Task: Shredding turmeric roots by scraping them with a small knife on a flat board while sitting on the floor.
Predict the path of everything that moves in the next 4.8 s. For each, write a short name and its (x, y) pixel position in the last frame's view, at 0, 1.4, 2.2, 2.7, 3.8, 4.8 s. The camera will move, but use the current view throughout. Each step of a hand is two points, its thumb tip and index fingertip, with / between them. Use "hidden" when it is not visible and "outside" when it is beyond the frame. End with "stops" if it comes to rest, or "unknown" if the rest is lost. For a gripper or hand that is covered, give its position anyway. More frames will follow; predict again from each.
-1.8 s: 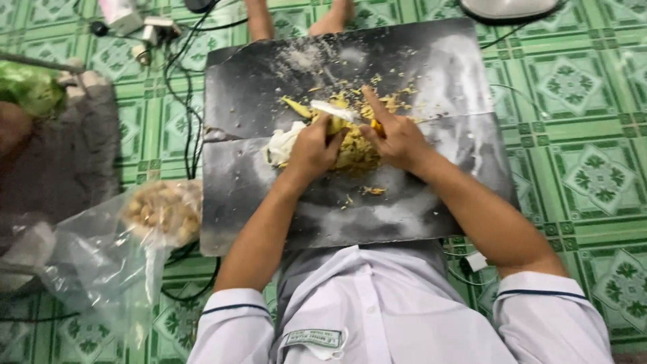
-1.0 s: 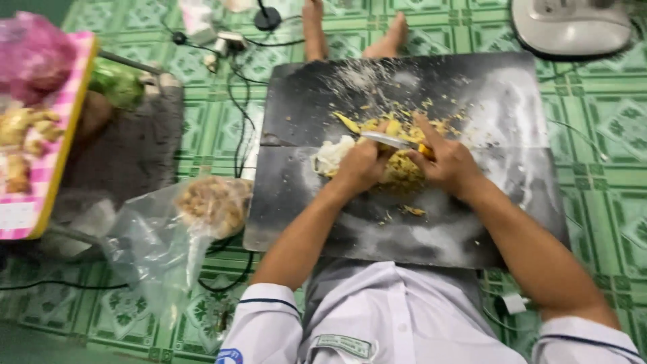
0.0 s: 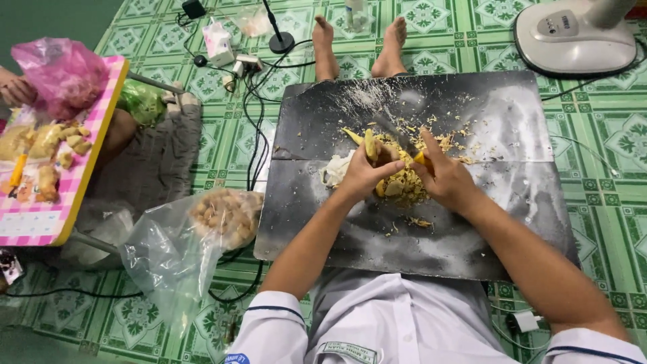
small knife with yellow handle: (413, 151) (391, 152) (388, 157) (392, 167) (397, 171) (397, 171)
peeled yellow turmeric root: (371, 146) (357, 139) (356, 139) (366, 142) (389, 156) (390, 160)
left hand: (403, 166)/(382, 156) (385, 148)/(365, 146) (382, 152)/(368, 146) (388, 163)/(375, 150) (391, 169)/(389, 147) (393, 170)/(394, 147)
right hand: (413, 169)/(423, 131) (414, 166)/(425, 130) (444, 144)/(433, 122) (446, 144)/(417, 129) (422, 159)/(403, 143) (416, 179)/(399, 150)

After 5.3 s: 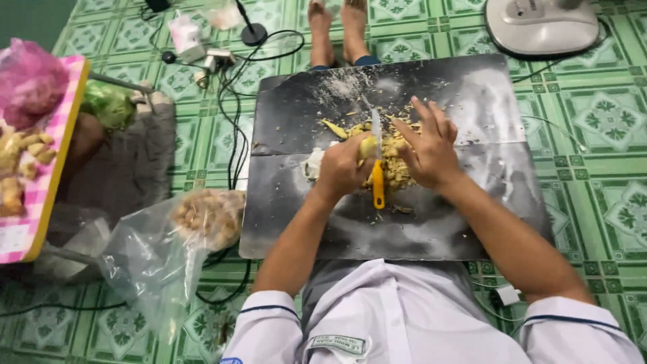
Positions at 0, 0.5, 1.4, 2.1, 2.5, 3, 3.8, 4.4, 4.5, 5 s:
small knife with yellow handle: (378, 158) (378, 158) (378, 158) (378, 158) (378, 158) (378, 158) (392, 141) (395, 132) stops
peeled yellow turmeric root: (367, 148) (372, 151) (363, 139) (351, 136) (352, 136) (340, 128) (327, 118) (361, 131) stops
left hand: (375, 154)/(369, 133) (379, 156)/(375, 138) (370, 147)/(364, 150) (365, 143)/(359, 143) (366, 141)/(360, 141) (351, 138)/(351, 121) (340, 127)/(328, 102) (373, 142)/(362, 145) (374, 142)/(365, 143) (373, 142)/(360, 146)
right hand: (396, 150)/(392, 124) (392, 156)/(383, 127) (480, 96)/(498, 76) (533, 202)/(539, 193) (554, 204)/(579, 192) (590, 166)/(623, 152) (410, 155)/(415, 111) (418, 138)/(409, 124) stops

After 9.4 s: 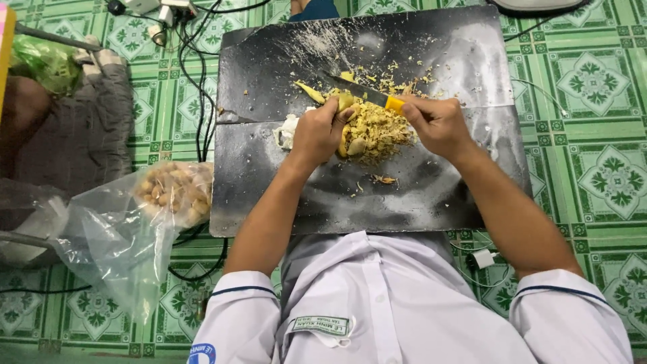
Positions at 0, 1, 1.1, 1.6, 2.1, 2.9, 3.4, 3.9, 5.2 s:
small knife with yellow handle: (381, 100) (374, 101) (374, 101) (371, 105) (369, 108) (371, 111) (368, 116) (368, 117) (390, 104)
peeled yellow turmeric root: (345, 96) (346, 97) (346, 97) (346, 93) (349, 93) (351, 95) (350, 103) (346, 100) (343, 110)
left hand: (358, 107)/(342, 115) (357, 107)/(343, 116) (356, 107)/(344, 114) (358, 110)/(342, 118) (357, 112)/(346, 116) (355, 116)/(349, 89) (354, 124)/(357, 106) (347, 116)/(354, 100) (358, 111)/(348, 125)
right hand: (406, 102)/(396, 96) (400, 107)/(387, 102) (401, 107)/(388, 110) (400, 112)/(397, 93) (392, 118)/(391, 88) (386, 126)/(384, 97) (383, 129)/(381, 99) (383, 130)/(381, 99) (397, 116)/(396, 87)

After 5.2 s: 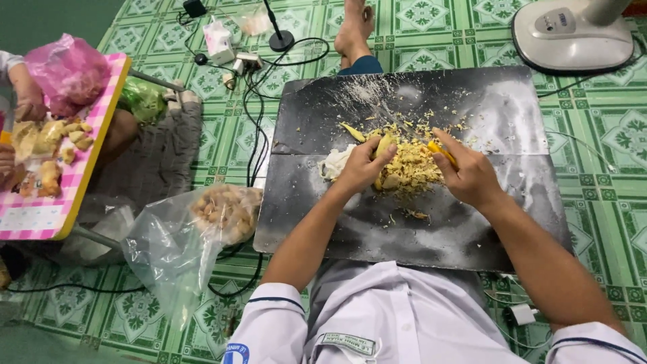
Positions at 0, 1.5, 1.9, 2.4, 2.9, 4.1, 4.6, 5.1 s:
small knife with yellow handle: (429, 145) (413, 154) (405, 156) (405, 155) (405, 155) (405, 154) (417, 143) (405, 156)
peeled yellow turmeric root: (384, 147) (386, 137) (386, 135) (386, 134) (387, 133) (390, 139) stops
left hand: (399, 149)/(387, 161) (392, 157)/(391, 140) (389, 151)/(394, 130) (387, 150)/(391, 126) (386, 149)/(392, 126) (382, 146)/(398, 131) (386, 146)/(393, 126) (392, 155)/(394, 125)
right hand: (435, 156)/(435, 130) (422, 168)/(427, 135) (420, 169)/(425, 139) (421, 167)/(427, 138) (420, 168)/(429, 136) (417, 170)/(429, 135) (430, 161)/(437, 131) (423, 170)/(423, 139)

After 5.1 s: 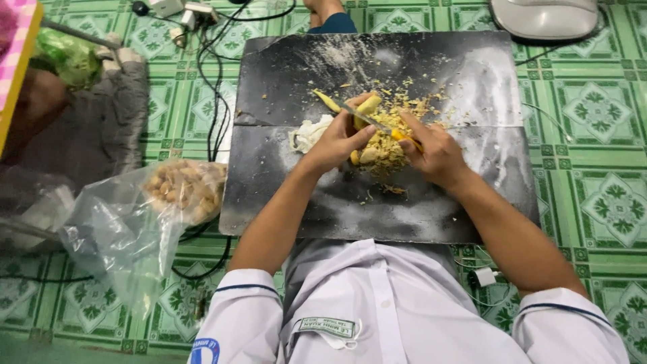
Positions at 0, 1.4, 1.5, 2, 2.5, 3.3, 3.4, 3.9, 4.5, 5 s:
small knife with yellow handle: (384, 128) (387, 123) (391, 120) (389, 123) (389, 125) (409, 100) (409, 105) (411, 104) (388, 124) (416, 104)
left hand: (371, 128)/(373, 94) (366, 129)/(365, 95) (365, 131)/(367, 97) (365, 130)/(367, 98) (364, 130)/(368, 95) (362, 131)/(369, 96) stops
right hand: (403, 143)/(403, 110) (401, 141)/(406, 105) (405, 137)/(411, 102) (405, 137)/(410, 103) (404, 137)/(408, 102) (422, 118)/(426, 89) (420, 122)/(425, 92) (422, 120)/(427, 91) (404, 140)/(410, 104) (425, 121)/(431, 92)

